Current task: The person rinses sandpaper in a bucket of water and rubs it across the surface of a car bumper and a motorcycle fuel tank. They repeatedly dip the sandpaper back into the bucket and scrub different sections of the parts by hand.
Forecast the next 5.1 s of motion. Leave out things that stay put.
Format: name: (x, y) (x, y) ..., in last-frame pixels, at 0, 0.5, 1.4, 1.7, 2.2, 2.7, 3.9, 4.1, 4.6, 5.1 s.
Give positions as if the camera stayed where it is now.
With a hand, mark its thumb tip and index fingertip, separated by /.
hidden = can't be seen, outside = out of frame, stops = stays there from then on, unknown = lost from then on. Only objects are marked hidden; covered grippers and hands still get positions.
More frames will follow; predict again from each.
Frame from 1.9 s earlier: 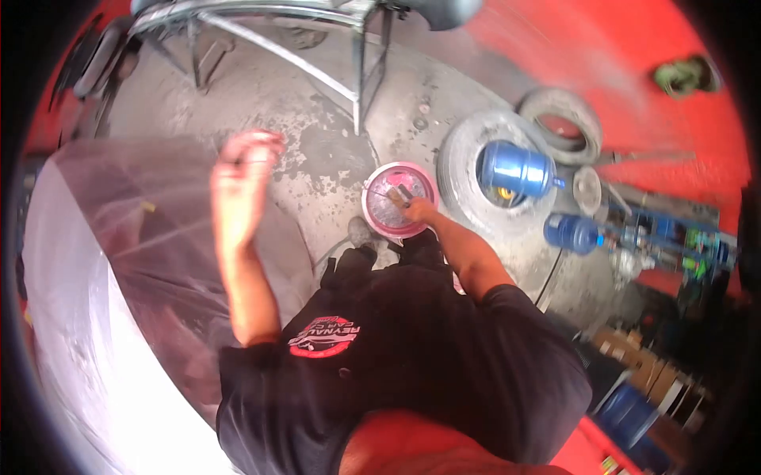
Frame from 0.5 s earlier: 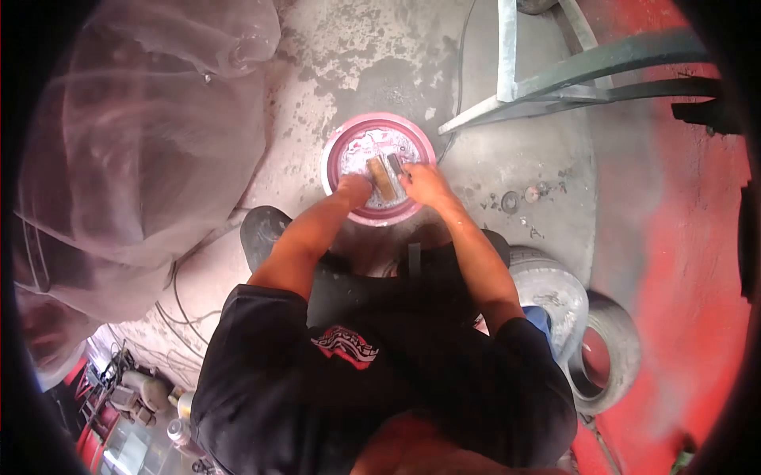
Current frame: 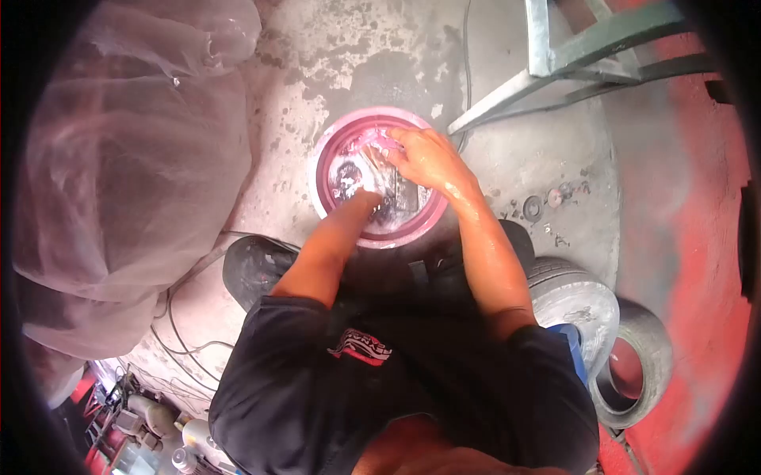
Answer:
gray sandpaper with yellow backing: hidden (382, 175) (397, 163) (392, 160) (383, 123) (392, 134) (372, 158) (367, 193) (544, 278) (698, 332)
left hand: (380, 181)/(379, 169) (373, 171)/(383, 152) (366, 166)/(360, 126) (380, 156)/(383, 136) (369, 121)/(366, 119) (375, 146)/(379, 139) (334, 156)/(331, 151) (265, 139)/(267, 116) (179, 359)/(175, 354) unknown
right hand: (390, 149)/(393, 129) (405, 166)/(403, 140) (406, 138)/(404, 135) (401, 132)/(399, 127) (390, 129)/(393, 131) (394, 123)/(397, 115) (390, 179)/(394, 178) (389, 192)/(390, 193) (579, 292)/(576, 267) (620, 417)/(621, 403)

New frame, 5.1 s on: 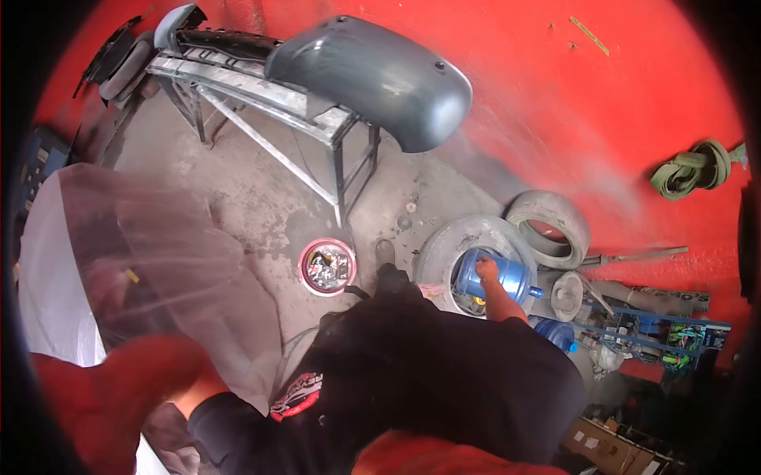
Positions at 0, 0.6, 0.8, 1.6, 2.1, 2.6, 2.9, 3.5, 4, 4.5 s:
gray sandpaper with yellow backing: (418, 217) (486, 158) (512, 135) (471, 109) (464, 126) (460, 141) (459, 139) (385, 35) (242, 37) (250, 38)
gray car bumper: (321, 65) (321, 65) (321, 65) (351, 81) (347, 69) (330, 69) (331, 72) (287, 70) (233, 43) (234, 43)
right hand: (477, 258)/(478, 253) (494, 159)/(496, 153) (492, 126)/(494, 115) (441, 114)/(454, 100) (448, 121)/(463, 114) (461, 126)/(457, 123) (461, 125)/(455, 123) (381, 41)/(402, 27) (231, 41)/(246, 35) (248, 42)/(251, 37)

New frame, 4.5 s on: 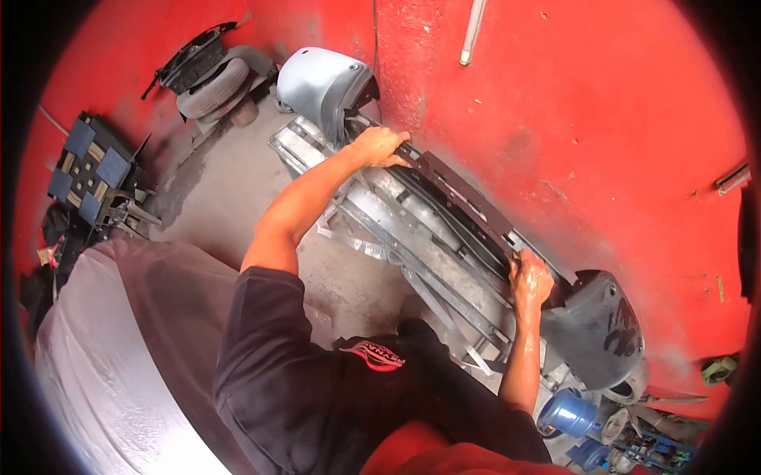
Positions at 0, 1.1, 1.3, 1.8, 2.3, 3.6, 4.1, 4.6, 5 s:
gray sandpaper with yellow backing: (520, 258) (529, 260) (526, 266) (523, 267) (533, 276) (536, 276) (509, 294) (512, 291) (557, 296)
gray car bumper: (458, 204) (448, 192) (448, 193) (458, 188) (475, 190) (469, 217) (436, 226) (429, 237) (463, 247)
left hand: (410, 162)/(401, 140) (390, 153)/(400, 154) (390, 156)/(400, 155) (379, 171)/(395, 159) (396, 169)/(389, 162) (392, 175)/(391, 166) (372, 193)/(378, 179) (375, 195)/(388, 178) (412, 207)/(430, 172)
right hand: (513, 258)/(523, 258) (517, 271)/(521, 254) (513, 279)/(519, 258) (512, 279)/(521, 264) (512, 280)/(517, 275) (510, 284)/(519, 269) (498, 304)/(505, 285) (499, 300)/(506, 285) (507, 305)/(533, 283)

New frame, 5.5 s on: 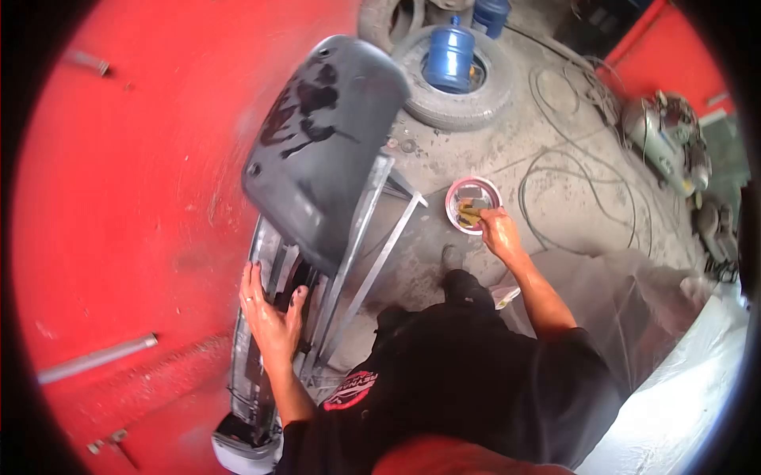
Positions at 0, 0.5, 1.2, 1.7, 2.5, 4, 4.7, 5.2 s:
gray sandpaper with yellow backing: (472, 214) (489, 211) (471, 213) (474, 104) (405, 61) (379, 44) (360, 32) (388, 43)
left hand: (300, 288)/(257, 263) (319, 183)/(281, 151) (265, 179)/(235, 176) (320, 162)/(277, 139) (320, 193)/(271, 167) (316, 189)/(276, 162) stops
right hand: (478, 222)/(475, 212) (488, 208)/(489, 202) (472, 207)/(473, 207) (461, 104)/(456, 97) (386, 49)/(381, 49) (352, 46)/(348, 46) (338, 45)/(328, 39) (367, 45)/(359, 42)

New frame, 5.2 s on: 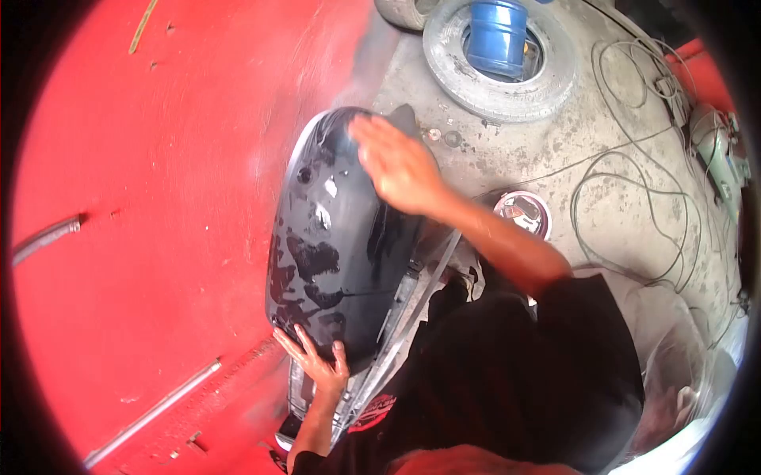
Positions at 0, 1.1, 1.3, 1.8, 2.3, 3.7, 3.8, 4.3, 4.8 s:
gray sandpaper with yellow backing: (402, 123) (449, 177) (446, 144) (404, 127) (354, 241) (424, 270) (410, 297) (436, 220) (394, 250)
left hand: (338, 338)/(296, 319) (340, 338)/(297, 317) (340, 340)/(297, 320) (337, 339)/(293, 321) (315, 342)/(293, 325) (328, 331)/(311, 310) (330, 332)/(314, 310) (319, 328)/(313, 308) (331, 330)/(305, 299)
right hand: (368, 142)/(358, 122) (418, 184)/(415, 156) (412, 160)/(407, 138) (361, 175)/(351, 150) (337, 250)/(319, 226) (377, 279)/(381, 252) (370, 304)/(375, 278) (386, 227)/(395, 192) (360, 257)/(356, 228)

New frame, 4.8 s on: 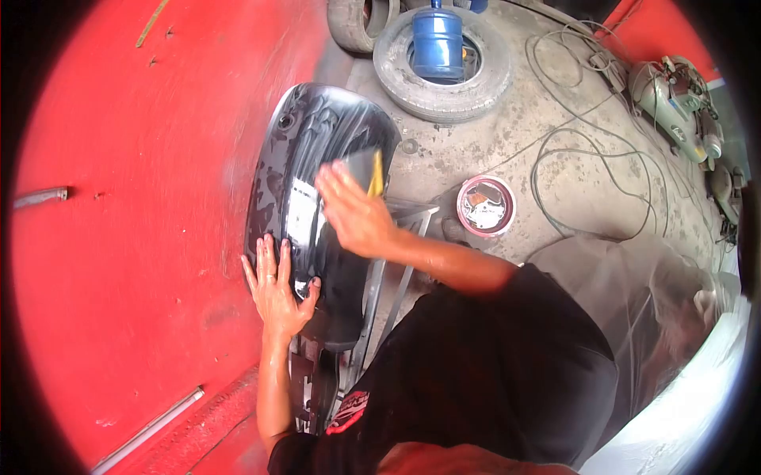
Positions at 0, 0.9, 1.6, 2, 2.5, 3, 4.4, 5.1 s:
gray sandpaper with yellow backing: (365, 173) (333, 116) (373, 91) (411, 125) (397, 104) (338, 82) (370, 161) (375, 74)
left hand: (312, 276)/(283, 235) (309, 276)/(283, 235) (308, 278)/(283, 237) (313, 275)/(284, 234) (313, 275)/(283, 234) (308, 275)/(280, 235) (295, 268)/(276, 234) (253, 205)/(241, 259)
right hand: (335, 184)/(330, 155) (312, 143)/(300, 129) (351, 94)/(344, 97) (386, 121)/(384, 111) (376, 104)/(369, 101) (320, 105)/(309, 93) (357, 195)/(341, 169) (371, 94)/(355, 80)

